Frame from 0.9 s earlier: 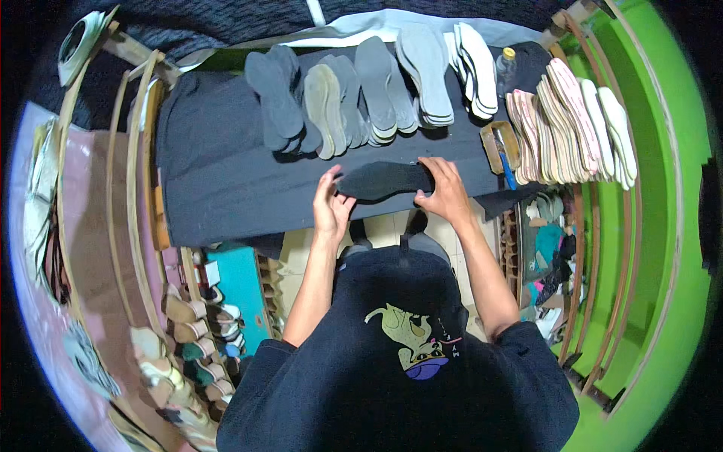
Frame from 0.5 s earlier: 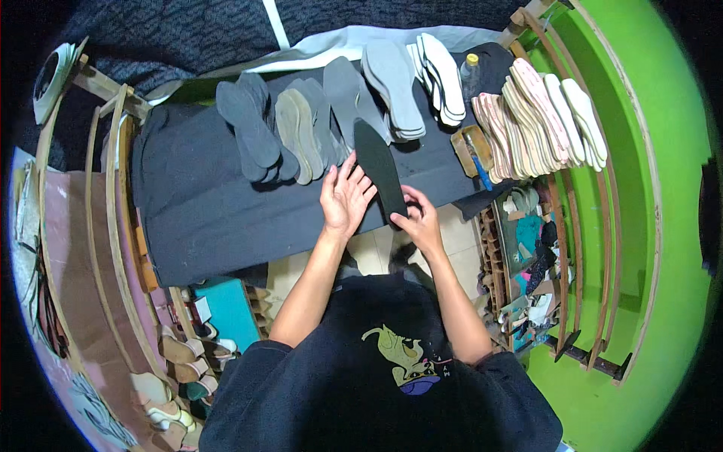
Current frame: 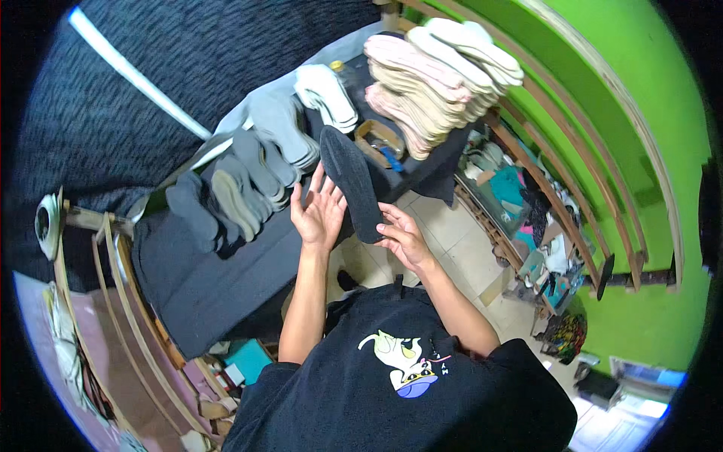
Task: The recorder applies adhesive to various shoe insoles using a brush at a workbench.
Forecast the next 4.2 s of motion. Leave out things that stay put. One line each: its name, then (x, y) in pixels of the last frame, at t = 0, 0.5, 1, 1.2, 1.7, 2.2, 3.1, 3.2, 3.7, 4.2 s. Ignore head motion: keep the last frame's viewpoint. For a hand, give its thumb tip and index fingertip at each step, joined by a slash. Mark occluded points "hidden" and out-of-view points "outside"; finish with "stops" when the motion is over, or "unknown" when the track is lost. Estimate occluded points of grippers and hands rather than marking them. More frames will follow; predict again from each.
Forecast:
black insole: (351, 184) (512, 214) (568, 268) (578, 277) (593, 273) (596, 266) stops
left hand: (295, 182)/(328, 159) (488, 184)/(499, 180) (571, 246)/(571, 244) (576, 259)/(576, 257) (596, 260)/(593, 256) (597, 257)/(593, 252) (601, 244)/(597, 245) (599, 244)/(595, 249) (591, 260)/(589, 249) (532, 267)/(528, 250)
right hand: (378, 227)/(372, 204) (494, 254)/(506, 221) (554, 281)/(569, 273) (571, 286)/(580, 281) (586, 285)/(591, 279) (587, 275)/(595, 270) (587, 267)/(598, 262) (586, 270)/(597, 265) (598, 274)/(603, 267) (554, 246)/(553, 231)

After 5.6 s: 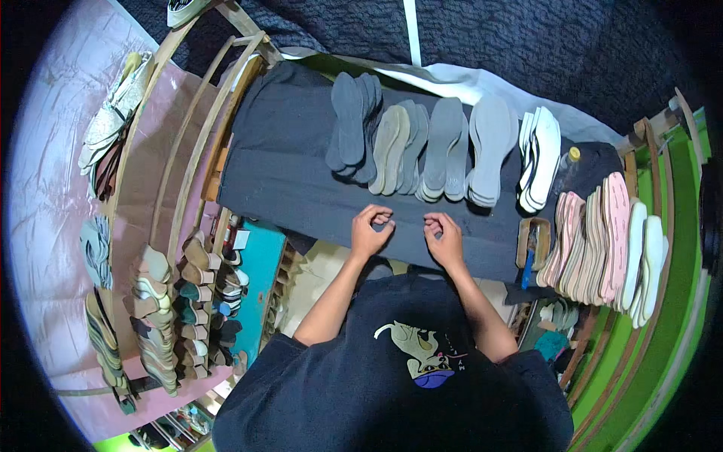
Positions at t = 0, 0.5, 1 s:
left hand: (391, 222)/(390, 214) (357, 188)/(366, 185) (358, 179)/(380, 184)
right hand: (427, 227)/(427, 216) (374, 171)/(377, 162) (377, 174)/(385, 166)

